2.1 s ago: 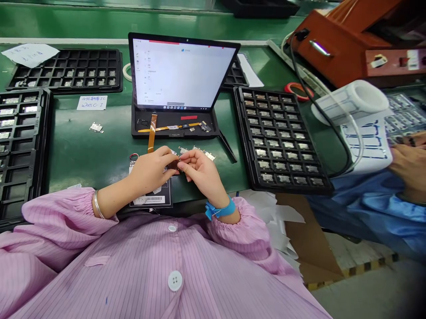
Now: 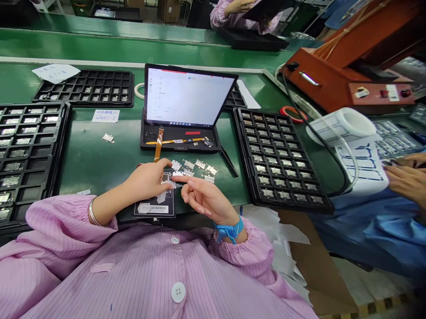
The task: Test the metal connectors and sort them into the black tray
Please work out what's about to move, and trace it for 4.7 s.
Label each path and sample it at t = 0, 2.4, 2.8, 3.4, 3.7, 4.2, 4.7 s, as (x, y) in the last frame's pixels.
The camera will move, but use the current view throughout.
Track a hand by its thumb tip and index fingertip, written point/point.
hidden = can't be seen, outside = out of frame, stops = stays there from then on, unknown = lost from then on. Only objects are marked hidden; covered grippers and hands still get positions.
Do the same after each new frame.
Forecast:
silver metal connector: (177, 175) (188, 180) (193, 178) (187, 175) stops
right hand: (188, 181)/(174, 179) (184, 186)/(188, 185) (191, 181)/(193, 183) (189, 177)/(191, 181) stops

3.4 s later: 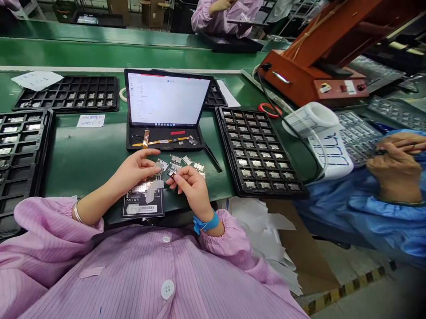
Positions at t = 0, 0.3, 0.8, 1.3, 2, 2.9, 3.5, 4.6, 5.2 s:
left hand: (163, 169)/(161, 155) (166, 170)/(160, 169) (166, 175)/(164, 174) (165, 175)/(164, 173) (168, 179)/(168, 177) (155, 176)/(153, 174) (155, 177)/(154, 173) (158, 171)/(151, 172) (167, 178)/(168, 175)
right hand: (174, 174)/(177, 178) (169, 176)/(174, 181) (169, 176)/(174, 180) (170, 176)/(174, 179) (167, 177)/(172, 182) (169, 173)/(168, 169) (168, 172)/(165, 169) (171, 170)/(168, 167) (172, 172)/(172, 164)

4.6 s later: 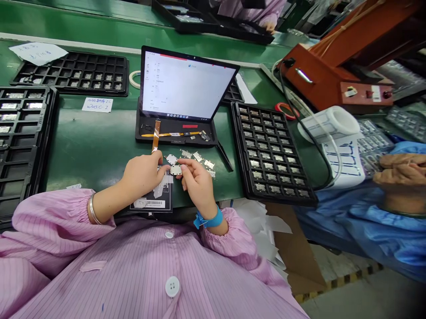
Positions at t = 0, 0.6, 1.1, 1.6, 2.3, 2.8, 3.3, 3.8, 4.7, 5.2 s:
left hand: (168, 165)/(159, 165) (176, 174)/(178, 170) (177, 174)/(179, 169) (175, 175)/(181, 168) (175, 176)/(181, 167) (168, 178)/(169, 165) (169, 178)/(168, 167) (168, 178)/(167, 168) (168, 178)/(166, 168) (178, 177)/(174, 177)
right hand: (182, 165)/(177, 162) (184, 168)/(183, 159) (181, 167)/(183, 157) (185, 167)/(182, 159) (184, 168)/(181, 163) (185, 167)/(182, 164) (185, 167)/(182, 164) (183, 180)/(171, 174) (180, 175)/(176, 166) (177, 178)/(179, 174)

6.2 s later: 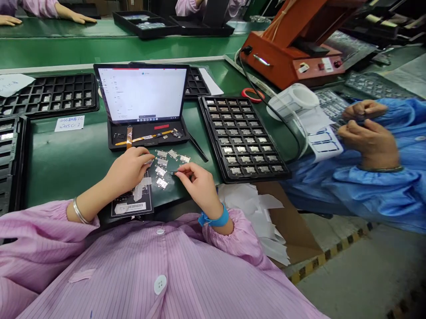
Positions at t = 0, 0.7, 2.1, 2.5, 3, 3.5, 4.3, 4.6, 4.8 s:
silver connector with dark underside: (162, 183) hidden (148, 200) (148, 202) (151, 211) (152, 214) (144, 202) (144, 188) (159, 189)
silver connector with dark underside: (174, 174) (158, 161) (158, 197) (157, 202) (161, 214) (163, 213) (155, 205) (169, 181) (172, 181)
left hand: (149, 164)/(154, 160) (149, 184)/(134, 181) (154, 202)/(151, 191) (158, 203)/(154, 187) (157, 215)/(156, 202) (148, 215)/(154, 199) (152, 202)/(150, 194) (149, 190)/(150, 186) (161, 191)/(164, 189)
right hand: (178, 173)/(178, 173) (155, 165)/(156, 160) (160, 201)/(168, 201) (159, 209)/(166, 209) (164, 216)/(172, 224) (167, 212)/(176, 222) (155, 207)/(163, 211) (171, 183)/(175, 188) (174, 181)/(178, 187)

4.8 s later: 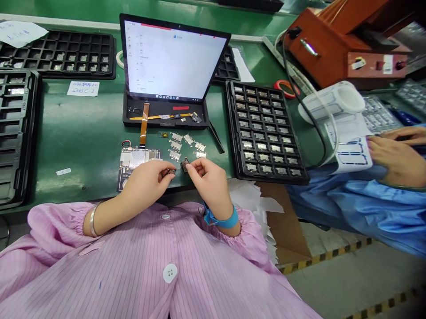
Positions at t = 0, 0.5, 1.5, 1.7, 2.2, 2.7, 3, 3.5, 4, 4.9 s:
silver connector with dark underside: (170, 172) (176, 166) (187, 155) stops
silver connector with dark underside: (184, 166) (189, 161) (198, 152) stops
small silver connector: hidden hidden hidden hidden hidden (12, 78) (59, 102) stops
left hand: (172, 174)/(176, 172) (161, 158)/(160, 149) (12, 95)/(13, 83) (26, 97)/(25, 81) (28, 97)/(26, 83) (25, 81)/(16, 77) (25, 80)/(22, 74) (27, 97)/(22, 92) (28, 97)/(28, 93) (28, 99)/(25, 91)
right hand: (187, 166)/(189, 173) (177, 172)/(171, 166) (142, 166)/(138, 160) (144, 166)/(140, 162) stops

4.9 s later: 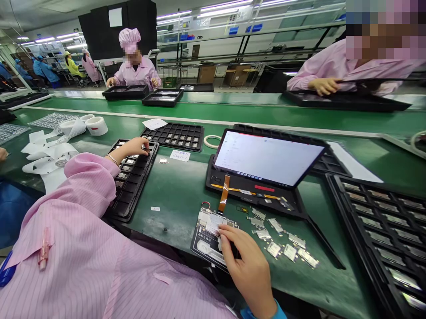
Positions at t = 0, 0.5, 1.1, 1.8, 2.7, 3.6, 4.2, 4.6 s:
small silver connector: hidden (147, 151) (146, 150) (164, 166) stops
small silver connector: hidden hidden hidden hidden (142, 142) (169, 153) stops
left hand: (148, 155)/(148, 150) (148, 156)/(149, 151) (148, 156)/(148, 150) (148, 143)/(146, 142) (145, 143)/(142, 140) (145, 148)/(142, 144) (188, 175)/(182, 162) unknown

